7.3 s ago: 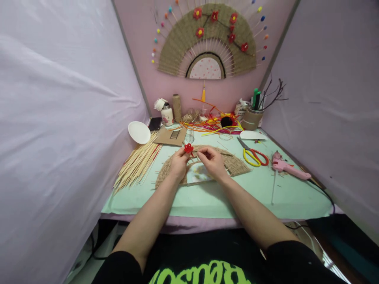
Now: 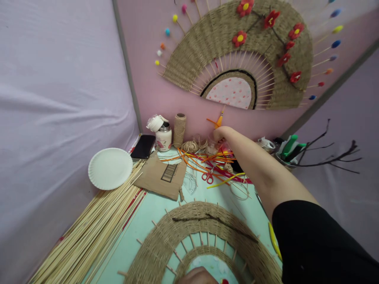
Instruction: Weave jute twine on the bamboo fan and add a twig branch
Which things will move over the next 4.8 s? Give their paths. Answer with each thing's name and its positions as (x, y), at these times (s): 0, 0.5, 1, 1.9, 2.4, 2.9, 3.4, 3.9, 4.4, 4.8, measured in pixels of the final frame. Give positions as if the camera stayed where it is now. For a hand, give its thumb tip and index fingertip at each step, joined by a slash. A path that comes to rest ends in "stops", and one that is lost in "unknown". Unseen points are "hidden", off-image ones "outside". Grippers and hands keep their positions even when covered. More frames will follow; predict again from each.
thin piece of wire: hidden hidden hidden (225, 127) (229, 155) (190, 264) (196, 263) (196, 259) (199, 273) (197, 271)
right hand: (205, 133)/(206, 131) (219, 141)/(219, 140) (220, 136)/(222, 138) (219, 129)/(222, 133) (226, 167)/(224, 165) (194, 282)/(196, 266) outside/(194, 274) (199, 268)/(195, 258) outside/(199, 282) outside

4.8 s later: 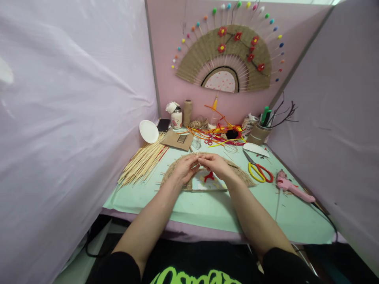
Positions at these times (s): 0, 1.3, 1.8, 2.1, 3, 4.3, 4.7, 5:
left hand: (199, 157)/(199, 156) (198, 154)/(197, 155) (205, 160)/(205, 162) (204, 161)/(205, 163) (206, 164)/(206, 166) (205, 164)/(205, 164) (202, 158)/(202, 160) (199, 157)/(199, 155)
right hand: (197, 159)/(201, 165) (203, 161)/(200, 161) (203, 158)/(201, 158) (204, 157)/(202, 159) (204, 158)/(203, 161) (204, 159)/(204, 162) (202, 157)/(202, 158) (202, 158)/(200, 154)

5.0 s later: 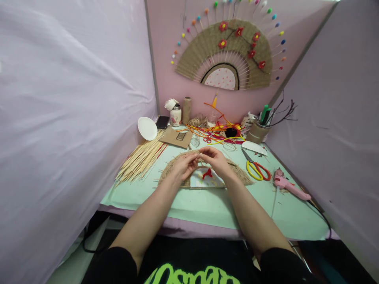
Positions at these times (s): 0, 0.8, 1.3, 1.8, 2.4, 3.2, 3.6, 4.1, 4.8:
red pipe-cleaner flower: (207, 174) (207, 174) (207, 174) (207, 174) (207, 174) (207, 174) (207, 174) (208, 172) (199, 152)
thin piece of wire: (198, 154) (199, 153) (202, 152) (200, 153) (200, 155) (198, 151) (198, 152) (211, 147) hidden
left hand: (198, 154)/(197, 153) (199, 154)/(199, 153) (200, 155)/(201, 154) (200, 157)/(203, 158) (203, 159)/(203, 159) (197, 154)/(196, 154) (198, 154)/(197, 155) (212, 177)/(214, 170) (198, 154)/(199, 151)
right hand: (200, 155)/(199, 151) (200, 154)/(198, 154) (201, 152)/(200, 153) (200, 153)/(199, 153) (200, 154)/(200, 155) (200, 155)/(198, 153) (201, 155)/(199, 157) (213, 147)/(211, 149) (202, 151)/(201, 153)

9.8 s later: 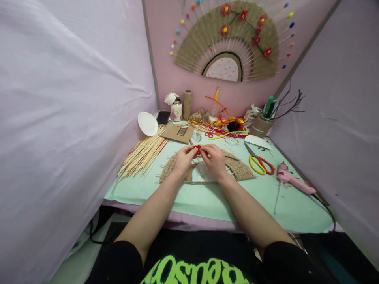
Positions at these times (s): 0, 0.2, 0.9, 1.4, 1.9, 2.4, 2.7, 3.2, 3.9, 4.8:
red pipe-cleaner flower: (198, 148) (199, 149) (198, 151) (198, 154) (197, 152) (196, 150) (195, 149) (196, 149) (196, 151) (204, 156)
left hand: (200, 148)/(199, 147) (199, 148)/(198, 148) (200, 148)/(197, 149) (203, 153)/(201, 152) (201, 157)/(199, 151) (200, 148)/(197, 148) (199, 148)/(197, 148) (198, 147)/(196, 148) (201, 150)/(199, 148) (202, 156)/(206, 156)
right hand: (201, 150)/(198, 150) (202, 150)/(199, 149) (201, 151)/(199, 151) (202, 151)/(202, 153) (202, 152)/(201, 153) (201, 150)/(199, 151) (200, 150)/(199, 151) (199, 150)/(199, 154) (201, 153)/(198, 149) (205, 156)/(207, 158)

